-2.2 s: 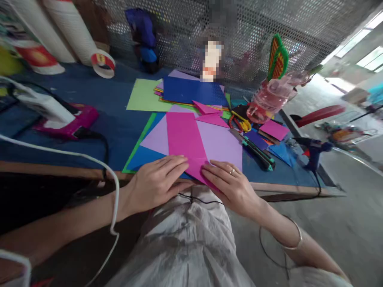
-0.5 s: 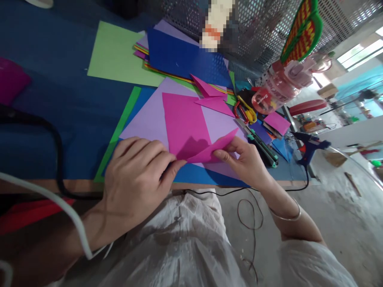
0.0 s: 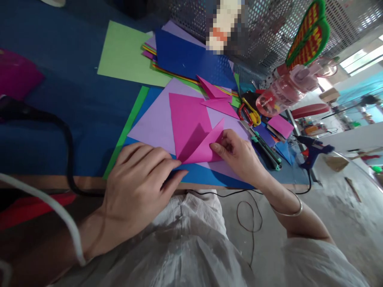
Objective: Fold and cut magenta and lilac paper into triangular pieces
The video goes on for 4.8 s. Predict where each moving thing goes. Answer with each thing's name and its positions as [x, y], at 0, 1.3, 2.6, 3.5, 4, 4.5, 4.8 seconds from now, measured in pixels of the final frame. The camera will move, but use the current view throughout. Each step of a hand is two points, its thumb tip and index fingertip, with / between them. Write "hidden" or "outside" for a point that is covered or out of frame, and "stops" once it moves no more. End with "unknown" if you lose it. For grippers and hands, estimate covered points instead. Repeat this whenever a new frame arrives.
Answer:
magenta rectangular paper sheet: [192, 129] [177, 134] [179, 135] [195, 126] [245, 60] [241, 66] [238, 67]
left hand: [183, 166]/[180, 171] [211, 201]/[206, 174] [191, 185]/[183, 154] [206, 135]/[198, 130] [236, 109]/[223, 97] [230, 115]/[219, 109] [228, 117]/[217, 111]
right hand: [210, 144]/[222, 146] [203, 145]/[212, 140] [192, 160]/[201, 133] [208, 136]/[211, 118] [250, 94]/[235, 112] [258, 108]/[234, 115] [254, 108]/[235, 117]

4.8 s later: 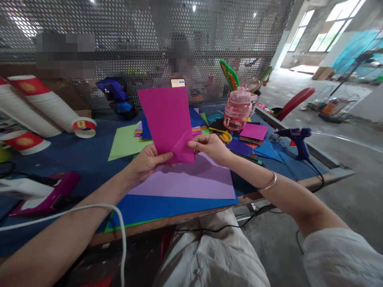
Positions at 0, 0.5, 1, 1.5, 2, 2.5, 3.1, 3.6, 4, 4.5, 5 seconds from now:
magenta rectangular paper sheet: [169, 127] [171, 128] [171, 128] [170, 128] [177, 132] [180, 128] [183, 123] [185, 123] [188, 123] [188, 127] [175, 159]
left hand: [179, 155]/[179, 151] [181, 155]/[181, 151] [181, 154]/[178, 154] [181, 155]/[178, 151] [186, 159]/[181, 158] [191, 162]/[185, 166] [190, 159]/[185, 171] [189, 159]/[186, 168] [186, 158]/[181, 166] [187, 163]/[176, 178] [187, 177]/[194, 180]
right hand: [184, 144]/[191, 150] [184, 142]/[194, 150] [184, 142]/[196, 151] [185, 142]/[189, 147] [189, 136]/[202, 149] [193, 131]/[206, 145] [195, 128]/[209, 142] [197, 127]/[212, 141] [199, 126]/[211, 140] [199, 126]/[210, 140] [183, 158]/[197, 166]

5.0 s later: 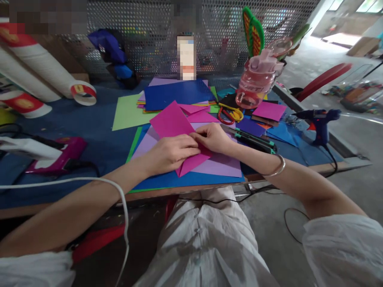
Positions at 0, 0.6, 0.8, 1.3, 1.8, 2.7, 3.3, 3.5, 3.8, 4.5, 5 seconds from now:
magenta rectangular paper sheet: [180, 132] [181, 138] [182, 136] [182, 137] [181, 138] [180, 141] stops
left hand: [192, 152]/[199, 156] [198, 163]/[195, 154] [199, 164]/[195, 154] [198, 165]/[200, 146] [199, 166]/[199, 149] [200, 165]/[194, 151] [200, 163]/[194, 151] [199, 164]/[193, 151] [199, 165]/[193, 150] [198, 160]/[187, 147] [180, 151]/[189, 146]
right hand: [188, 133]/[202, 143] [193, 136]/[191, 131] [191, 135]/[194, 125] [195, 127]/[194, 127] [199, 134]/[192, 135] [196, 135]/[189, 136] [195, 136]/[190, 138] [197, 135]/[193, 136] [195, 138]/[192, 137] [197, 139]/[192, 140] [195, 138]/[191, 135]

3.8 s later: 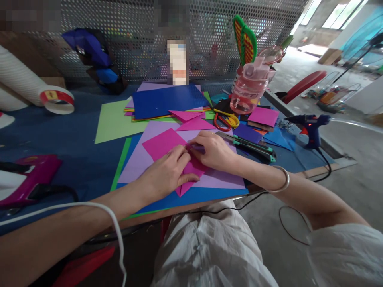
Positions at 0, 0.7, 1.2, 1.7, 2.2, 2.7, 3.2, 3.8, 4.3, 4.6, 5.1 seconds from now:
left hand: [200, 178]/[191, 161] [198, 173]/[184, 158] [178, 164]/[187, 157] [180, 169]/[186, 160] [175, 171]/[191, 165] [193, 187]/[192, 161] stops
right hand: [192, 148]/[189, 146] [195, 148]/[189, 149] [193, 147]/[188, 145] [189, 148]/[183, 137] [189, 147]/[187, 143] [190, 146]/[186, 144] [188, 157]/[180, 150] [201, 150]/[191, 143] [194, 170]/[199, 152] [200, 166]/[203, 149] [213, 159]/[206, 151]

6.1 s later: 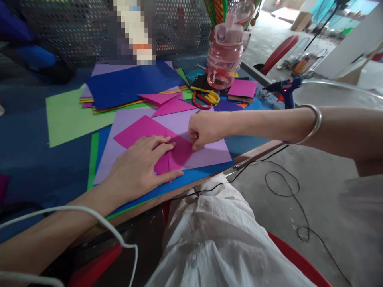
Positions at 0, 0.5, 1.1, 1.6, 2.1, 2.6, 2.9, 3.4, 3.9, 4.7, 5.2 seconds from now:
magenta rectangular paper sheet: [159, 140] [160, 140] [155, 140] [159, 140] [158, 140] [156, 141] [157, 141] [154, 141] [146, 141] [121, 100] [110, 85]
left hand: [183, 171]/[174, 147] [185, 170]/[176, 146] [184, 171]/[174, 150] [185, 170]/[174, 146] [183, 171]/[174, 147] [181, 172]/[174, 145] [181, 174]/[175, 147] [179, 172]/[173, 146] [179, 173]/[172, 145] [158, 139]/[146, 155] [151, 133]/[145, 155]
right hand: [196, 149]/[199, 145] [201, 140]/[204, 143] [185, 163]/[188, 162] [196, 147]/[204, 140] [176, 135]/[178, 137] [159, 129]/[156, 130] [157, 126]/[150, 121] [154, 124]/[150, 119] [151, 132]/[153, 129] [139, 94]/[147, 108] [130, 112]/[161, 130]

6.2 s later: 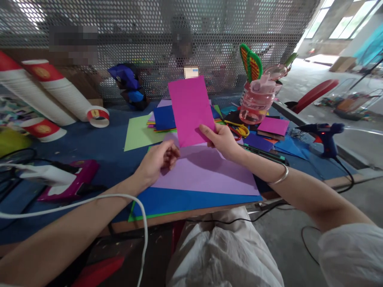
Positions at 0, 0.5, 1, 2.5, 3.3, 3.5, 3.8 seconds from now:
magenta rectangular paper sheet: [192, 112] [180, 138] [182, 145] [184, 152] stops
left hand: [180, 140]/[178, 158] [189, 172]/[172, 184] [189, 173]/[181, 172] [190, 182]/[169, 187] [178, 186]/[155, 194] [176, 186]/[153, 195] [172, 156]/[159, 169]
right hand: [196, 122]/[204, 136] [186, 145]/[201, 152] [194, 156]/[200, 160] [192, 169]/[205, 165] stops

